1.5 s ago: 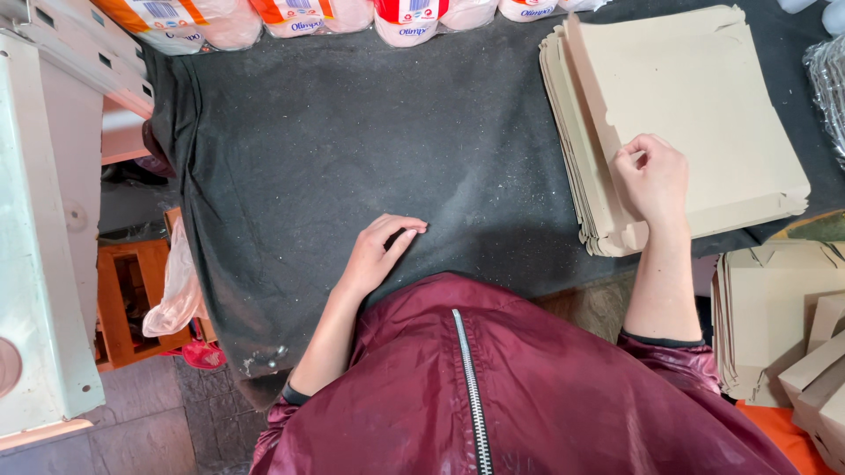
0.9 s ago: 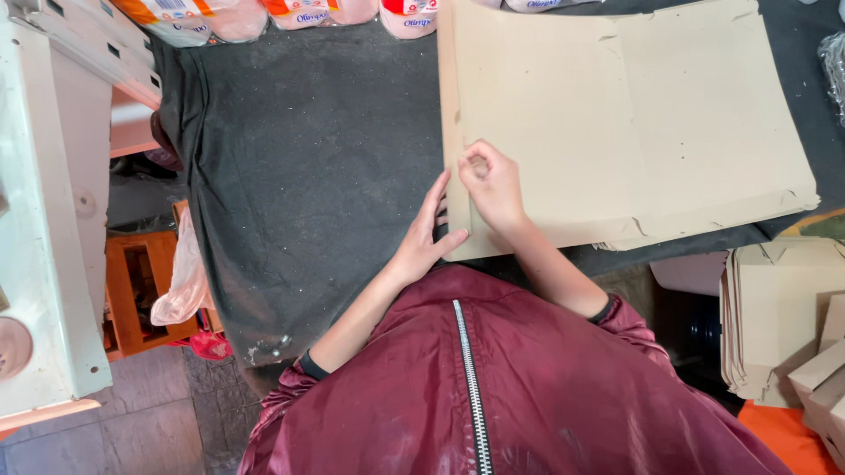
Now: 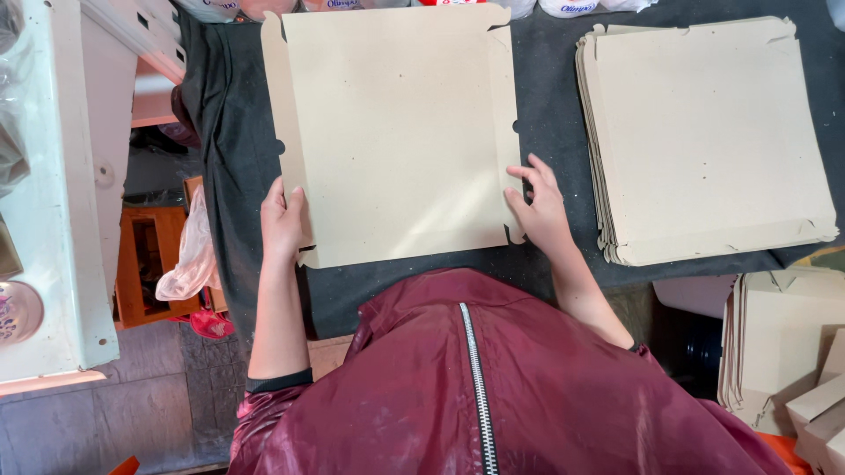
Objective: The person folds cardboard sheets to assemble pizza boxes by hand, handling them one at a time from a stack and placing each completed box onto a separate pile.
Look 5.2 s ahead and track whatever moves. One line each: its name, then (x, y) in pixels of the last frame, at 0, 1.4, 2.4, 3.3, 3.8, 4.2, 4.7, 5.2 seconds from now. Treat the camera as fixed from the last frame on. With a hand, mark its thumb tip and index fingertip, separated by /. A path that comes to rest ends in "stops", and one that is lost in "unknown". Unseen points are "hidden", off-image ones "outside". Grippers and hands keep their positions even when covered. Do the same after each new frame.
tan cardboard pizza box sheet: (396, 135) (398, 134) (393, 135) (384, 169) (364, 146) (377, 137) (377, 125) (374, 125)
left hand: (295, 188)/(295, 166) (448, 220)/(443, 224) (450, 220)/(446, 225) (258, 226)/(236, 187) (322, 260)/(317, 243) (414, 238)/(410, 238) (446, 204)/(441, 206) (448, 206)/(439, 209)
right hand: (509, 191)/(509, 169) (529, 223)/(521, 212) (497, 221)/(501, 222) (516, 214)/(502, 188) (499, 114)/(479, 97) (499, 125)/(503, 103) (506, 210)/(500, 191) (492, 205)/(497, 200)

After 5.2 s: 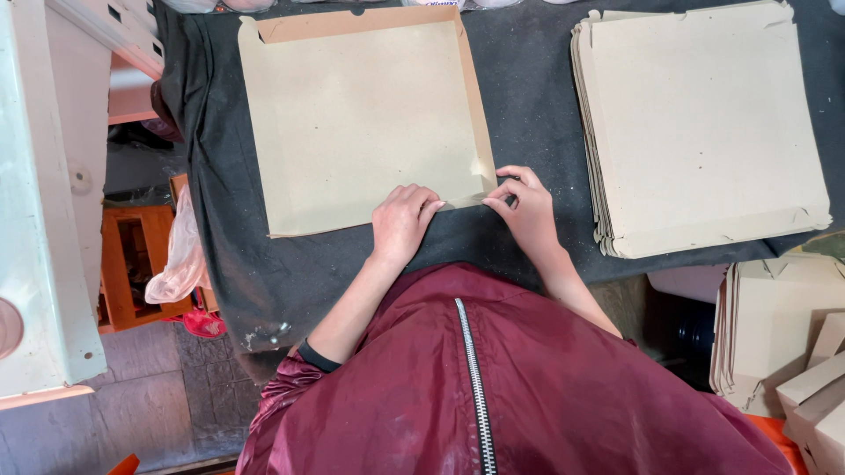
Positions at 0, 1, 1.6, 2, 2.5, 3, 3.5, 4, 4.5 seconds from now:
tan cardboard pizza box sheet: (364, 121) (373, 141) (328, 167) (363, 118) stops
left hand: (443, 204)/(434, 207) (268, 231)/(287, 202) (323, 255)/(331, 249) (414, 209)/(402, 213) (418, 202)/(404, 209) (417, 201)/(404, 211) (443, 203)/(441, 208) (451, 201)/(443, 208) (454, 202)/(447, 207)
right hand: (487, 201)/(492, 196) (514, 183)/(502, 158) (478, 103)/(467, 92) (494, 155)/(485, 124) (482, 205)/(481, 198) (486, 205)/(488, 201) (476, 204)/(480, 201) stops

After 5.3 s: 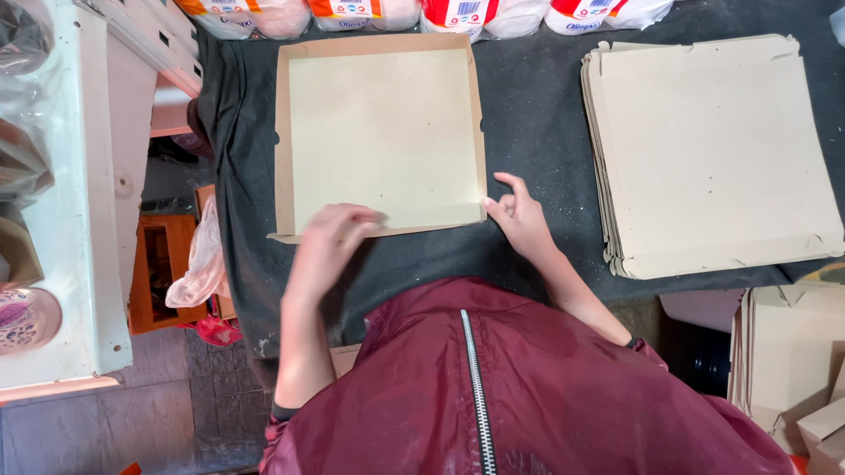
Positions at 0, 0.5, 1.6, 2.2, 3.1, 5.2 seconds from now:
tan cardboard pizza box sheet: (379, 136) (360, 201) (366, 145) (366, 145) (369, 146) hidden
left hand: (369, 228)/(373, 216) (295, 292)/(294, 259) (438, 219)/(436, 224) (451, 221)/(450, 226) (456, 222)/(455, 225) (429, 231)/(426, 208)
right hand: (486, 203)/(497, 179) (491, 186)/(478, 169) (494, 228)/(487, 219) (485, 218)/(490, 215) (513, 185)/(503, 170) outside

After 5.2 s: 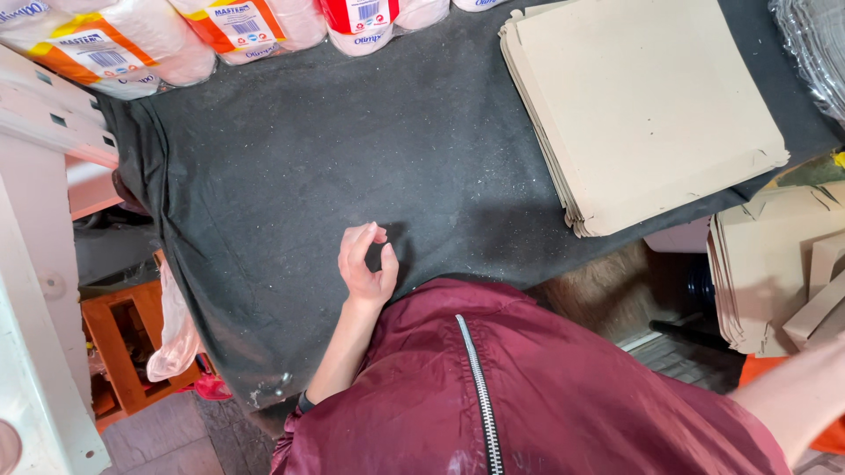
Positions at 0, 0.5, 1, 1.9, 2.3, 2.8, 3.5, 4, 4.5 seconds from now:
tan cardboard pizza box sheet: (640, 103) (640, 103) (644, 88) (550, 125) (496, 146) (376, 154) (317, 187) (314, 174) (316, 174)
left hand: (386, 244)/(376, 224) (378, 246)/(370, 228) (385, 243)/(381, 224) (433, 241)/(438, 219) (419, 214)/(420, 188) (293, 227)/(289, 204) (399, 278)/(392, 247) (405, 238)/(402, 243) (427, 231)/(425, 235)
right hand: outside (559, 176)/(579, 150) (579, 162)/(583, 155) unknown

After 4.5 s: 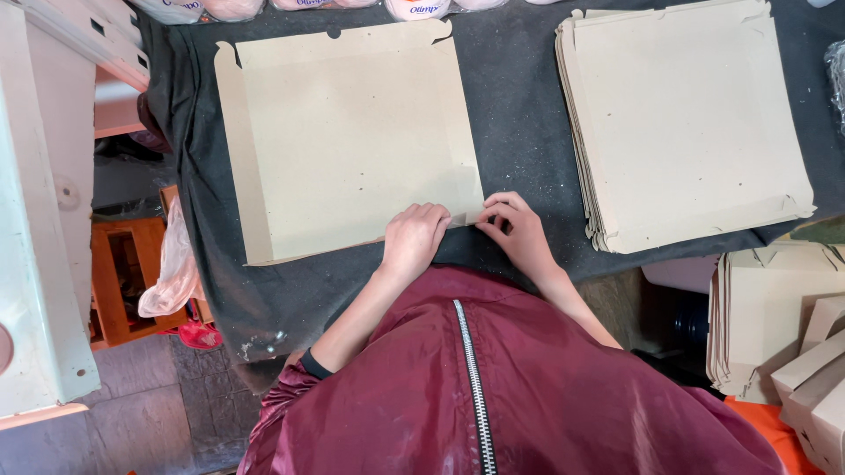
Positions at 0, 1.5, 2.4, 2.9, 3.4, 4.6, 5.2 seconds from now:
tan cardboard pizza box sheet: (353, 140) (349, 144) (319, 158) (339, 131) (348, 132) stops
left hand: (448, 220)/(444, 223) (432, 226)/(435, 219) (281, 271)/(284, 261) (410, 231)/(407, 232) (451, 218)/(452, 219) (439, 221)/(438, 223) (440, 220)/(439, 221)
right hand: (478, 225)/(479, 219) (461, 215)/(472, 196) (469, 133)/(454, 116) (474, 165)/(444, 151) (473, 218)/(476, 210) (472, 214)/(479, 211) (479, 213)/(483, 209)

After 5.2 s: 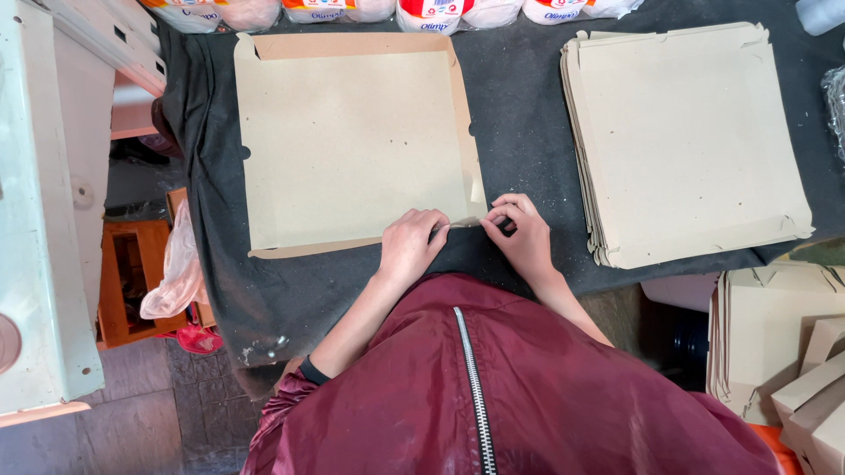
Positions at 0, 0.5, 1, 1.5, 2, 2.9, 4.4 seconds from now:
tan cardboard pizza box sheet: (358, 141) (354, 140) (354, 140) (355, 141) (356, 139) (331, 156) (351, 132)
left hand: (446, 229)/(444, 230) (446, 229)/(446, 229) (446, 226)/(456, 223) (445, 230)/(448, 226) (433, 245)/(443, 236) (365, 266)/(355, 268) (437, 217)/(430, 221)
right hand: (484, 223)/(488, 220) (464, 225)/(467, 223) (465, 225)/(467, 223) (470, 224)/(472, 220) (477, 212)/(473, 198) (468, 147)/(464, 108) (462, 215)/(460, 210)

